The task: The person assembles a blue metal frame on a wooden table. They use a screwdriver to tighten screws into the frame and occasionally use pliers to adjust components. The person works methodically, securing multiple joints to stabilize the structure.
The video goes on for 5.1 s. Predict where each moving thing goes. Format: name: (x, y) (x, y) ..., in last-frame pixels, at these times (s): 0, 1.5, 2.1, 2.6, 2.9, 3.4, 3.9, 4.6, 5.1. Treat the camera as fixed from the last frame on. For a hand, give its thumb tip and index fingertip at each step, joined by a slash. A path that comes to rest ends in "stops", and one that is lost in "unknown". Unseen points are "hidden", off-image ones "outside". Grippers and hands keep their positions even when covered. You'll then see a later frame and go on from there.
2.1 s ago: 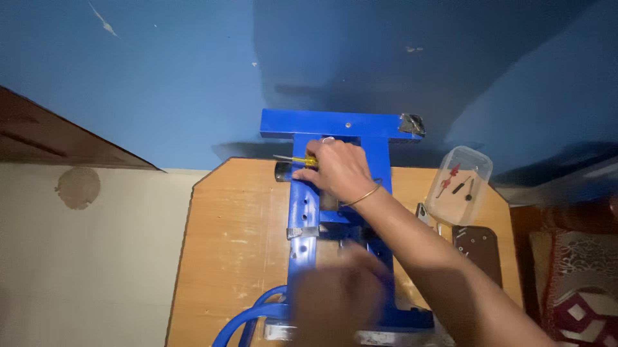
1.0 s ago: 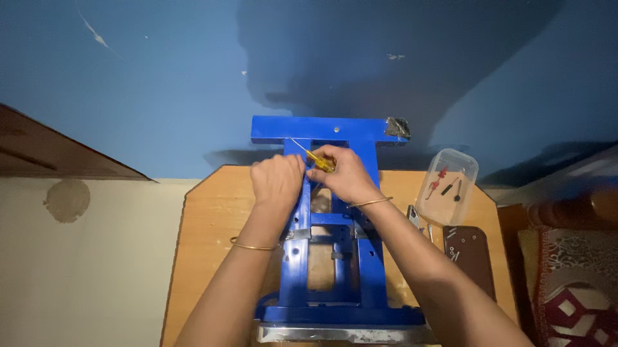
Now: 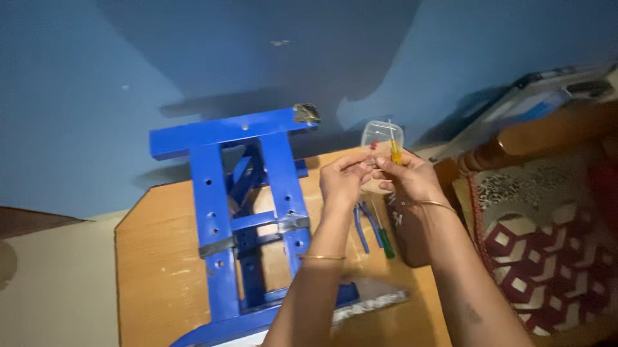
blue metal frame: (253, 221) (253, 221) (253, 221) (253, 221) (259, 217) (262, 227) (262, 220) (274, 228) (273, 228)
yellow-handled screwdriver: (395, 148) (410, 213) (403, 131) (304, 130) (288, 130) (258, 110) (265, 113) (268, 103) (264, 107)
left hand: (365, 166)/(366, 157) (417, 232)/(413, 230) (396, 142)/(386, 127) (216, 164)/(207, 147) (242, 196)/(205, 148) (239, 204)/(204, 148) (245, 180)/(217, 120) (261, 141)/(247, 117) (260, 142)/(246, 118)
right hand: (380, 161)/(378, 158) (405, 224)/(402, 218) (397, 137)/(388, 139) (308, 128)/(310, 144) (293, 135)/(298, 134) (263, 111)/(268, 111) (271, 111)/(276, 115) (272, 107)/(271, 97) (271, 109)/(263, 101)

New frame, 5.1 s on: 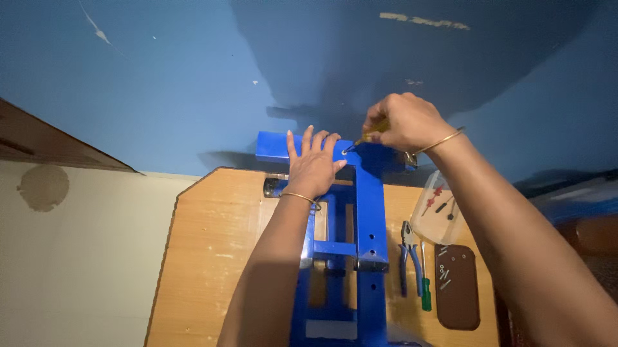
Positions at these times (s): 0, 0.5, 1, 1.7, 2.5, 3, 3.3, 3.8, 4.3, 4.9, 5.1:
yellow-handled screwdriver: (367, 136) (364, 139) (357, 148) (354, 149) (358, 147) (361, 146) hidden hidden hidden hidden hidden
right hand: (375, 140)/(368, 130) (369, 141)/(361, 135) (362, 151)/(375, 152) (359, 150)/(371, 154) (359, 153)/(364, 150) (362, 148)/(382, 146) (361, 148)/(372, 134) (369, 148)/(373, 146) (364, 154)/(373, 159) (371, 154)/(369, 142) (380, 159)/(378, 151)

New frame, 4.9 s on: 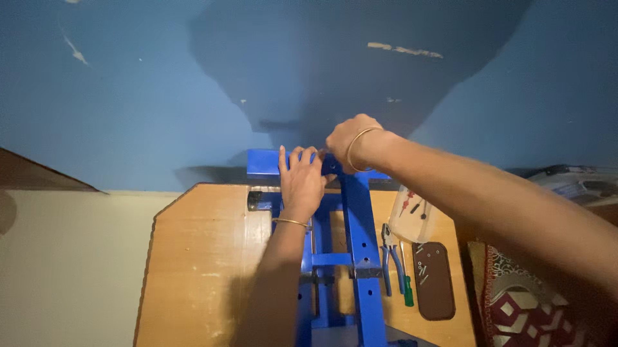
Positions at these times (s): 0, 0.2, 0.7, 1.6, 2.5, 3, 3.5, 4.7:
yellow-handled screwdriver: hidden hidden (344, 164) (334, 168) (329, 171) (327, 173) hidden hidden
left hand: (333, 176)/(323, 151) (333, 178)/(324, 149) (331, 179)/(317, 148) (320, 184)/(303, 159) (315, 188)/(300, 163) (320, 187)/(304, 161) (315, 189)/(304, 160) (321, 187)/(303, 160)
right hand: (355, 164)/(352, 153) (364, 169)/(362, 162) (347, 165)/(359, 166) (337, 171)/(347, 167) (319, 164)/(320, 154) (331, 173)/(343, 166) (336, 176)/(337, 166) (331, 168)/(345, 162)

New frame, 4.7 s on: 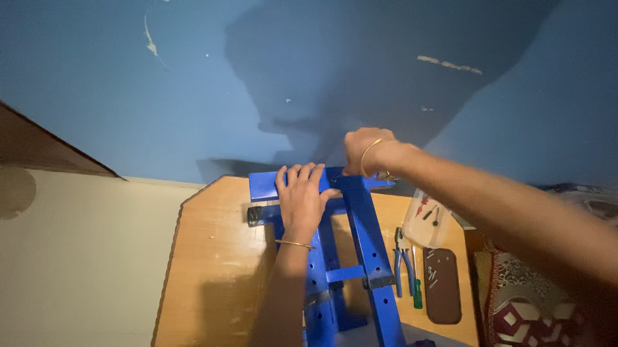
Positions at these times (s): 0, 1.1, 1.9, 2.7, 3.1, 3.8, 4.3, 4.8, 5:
right hand: (347, 174)/(360, 169) (344, 184)/(345, 177) (353, 179)/(359, 179) (344, 191)/(347, 190) (354, 180)/(362, 177) (358, 177)/(369, 181) (359, 174)/(370, 183) (351, 177)/(365, 177) (352, 171)/(358, 168)

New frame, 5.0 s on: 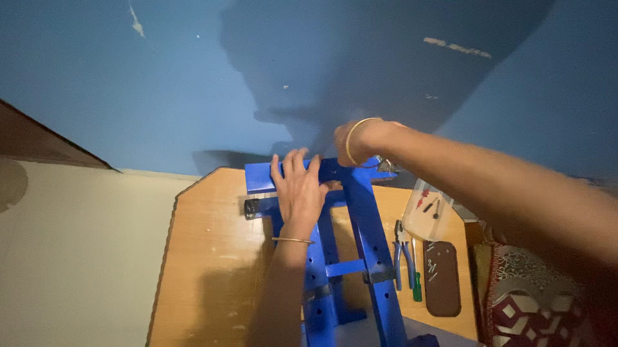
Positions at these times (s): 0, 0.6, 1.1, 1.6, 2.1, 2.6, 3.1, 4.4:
blue metal frame: (345, 268) (344, 267) (342, 267) (332, 265) (317, 259) (315, 260) (315, 264) (316, 266)
yellow-handled screwdriver: hidden hidden hidden (340, 173) (300, 163) (306, 157) hidden hidden
left hand: (334, 185)/(317, 155) (319, 174)/(315, 161) (330, 185)/(314, 154) (342, 180)/(335, 180) (298, 169)/(292, 162) (308, 163)/(297, 155) (298, 161)/(289, 163) (308, 164)/(302, 164)
right hand: (350, 161)/(356, 158) (347, 173)/(346, 167) (352, 171)/(359, 167) (340, 198)/(358, 162) (326, 209)/(357, 182) (324, 209)/(350, 187) (325, 212)/(347, 197) (322, 215)/(347, 197)

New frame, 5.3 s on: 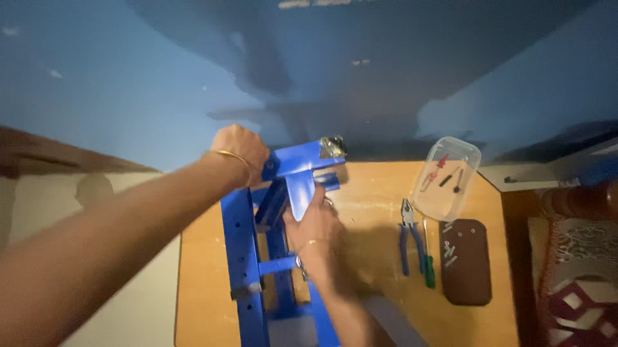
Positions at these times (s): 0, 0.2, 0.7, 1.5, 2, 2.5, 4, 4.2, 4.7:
yellow-handled screwdriver: hidden hidden (242, 125) (240, 136) (260, 149) (283, 163) (297, 152) (301, 151) hidden
left hand: (261, 185)/(255, 166) (250, 172)/(253, 165) (249, 158)/(252, 149) (255, 167)/(251, 169) (252, 177)/(253, 170) (266, 192)/(240, 166) (257, 202)/(241, 153) (261, 206)/(244, 155) (257, 202)/(242, 153)
right hand: (288, 212)/(317, 192) (288, 213)/(317, 192) (286, 211)/(319, 189) (287, 211)/(316, 189) (281, 205)/(316, 183) (286, 162)/(294, 161) (292, 154)/(308, 158) (299, 149)/(313, 155) (283, 157)/(302, 149)

